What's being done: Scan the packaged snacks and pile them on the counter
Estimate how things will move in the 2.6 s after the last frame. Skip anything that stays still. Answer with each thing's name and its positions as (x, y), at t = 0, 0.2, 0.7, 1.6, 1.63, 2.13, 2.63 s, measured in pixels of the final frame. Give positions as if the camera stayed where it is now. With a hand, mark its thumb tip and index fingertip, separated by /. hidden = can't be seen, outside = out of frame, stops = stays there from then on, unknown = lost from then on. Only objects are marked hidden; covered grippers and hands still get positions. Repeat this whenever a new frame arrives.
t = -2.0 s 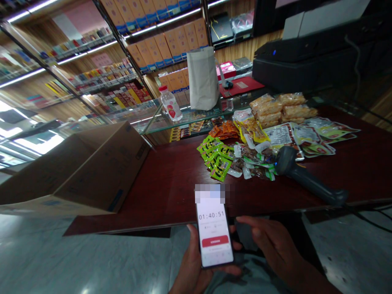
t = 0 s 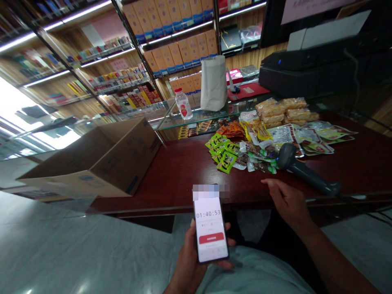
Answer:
smartphone with lit screen: (209, 225) (206, 230) (201, 240) (186, 253) (188, 250) (202, 218) (203, 218)
left hand: (197, 220)/(217, 215) (195, 225)/(214, 218) (190, 236)/(209, 227) (180, 239)/(196, 251) (180, 237)/(196, 248) (197, 213)/(209, 214) (199, 240)/(204, 222)

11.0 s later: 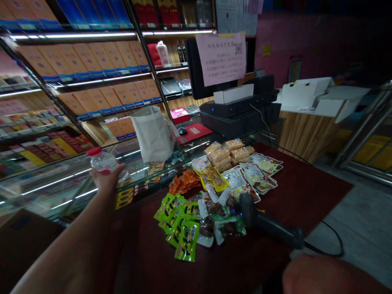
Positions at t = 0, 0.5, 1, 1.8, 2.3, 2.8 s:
handheld barcode scanner: (265, 222) (265, 222) (265, 222) (260, 217) (279, 214) (210, 275)
small green snack packet: (187, 240) (187, 240) (187, 240) (188, 240) (131, 236) (134, 238)

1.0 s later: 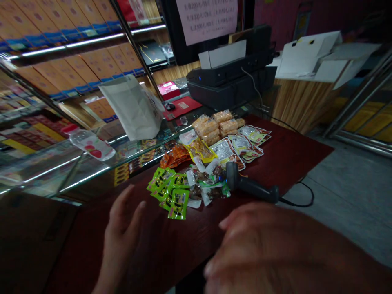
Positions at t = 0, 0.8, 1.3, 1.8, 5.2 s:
handheld barcode scanner: (246, 184) (242, 184) (255, 178) (190, 230) (212, 211)
small green snack packet: (178, 203) (177, 208) (117, 209) (122, 210) (53, 231)
left hand: (145, 204)/(135, 190) (172, 218)/(169, 225) (110, 226)/(108, 226) (108, 224)/(114, 219) (120, 206)/(119, 206)
right hand: (243, 282)/(230, 276) (248, 195)/(249, 178) (255, 201)/(252, 183) (183, 261)/(183, 228) (209, 235)/(208, 222)

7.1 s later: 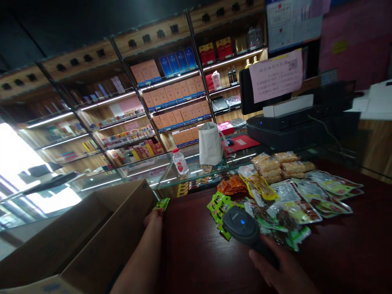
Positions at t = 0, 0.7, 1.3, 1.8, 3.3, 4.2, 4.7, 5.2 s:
handheld barcode scanner: (248, 231) (264, 224) (268, 226) (244, 228) (242, 234) (249, 233) (263, 223) (261, 225)
small green snack packet: hidden (216, 206) (217, 209) (197, 208) (161, 204) (163, 202) stops
left hand: (154, 202)/(155, 205) (195, 206)/(192, 208) (215, 209)/(209, 215) (194, 213)/(191, 214) (159, 209)/(155, 213) (154, 206)/(154, 208) (214, 207)/(207, 205) (211, 203)/(208, 206)
right hand: (250, 250)/(246, 235) (263, 237)/(261, 240) (267, 239)/(270, 252) (243, 242)/(245, 249) (242, 249)/(239, 236) (251, 249)/(247, 236) (261, 235)/(262, 246) (260, 236)/(260, 245)

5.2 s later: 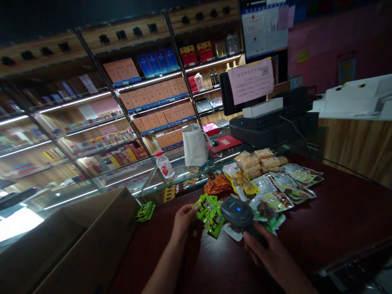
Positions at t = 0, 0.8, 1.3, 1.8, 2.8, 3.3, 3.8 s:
handheld barcode scanner: (243, 220) (227, 225) (227, 227) (234, 226) (237, 231) (240, 228) (245, 221)
small green snack packet: (204, 207) (193, 205) (192, 204) (142, 208) (147, 210) (163, 207) (163, 207)
left hand: (197, 206)/(195, 209) (188, 208)/(187, 208) (186, 208)/(185, 208) (138, 216)/(135, 218) (132, 216)/(132, 218) unknown
right hand: (242, 231)/(244, 240) (226, 237)/(226, 235) (227, 239)/(226, 237) (235, 240)/(236, 242) (238, 244)/(236, 247) (241, 242)/(239, 245) (245, 232)/(246, 240)

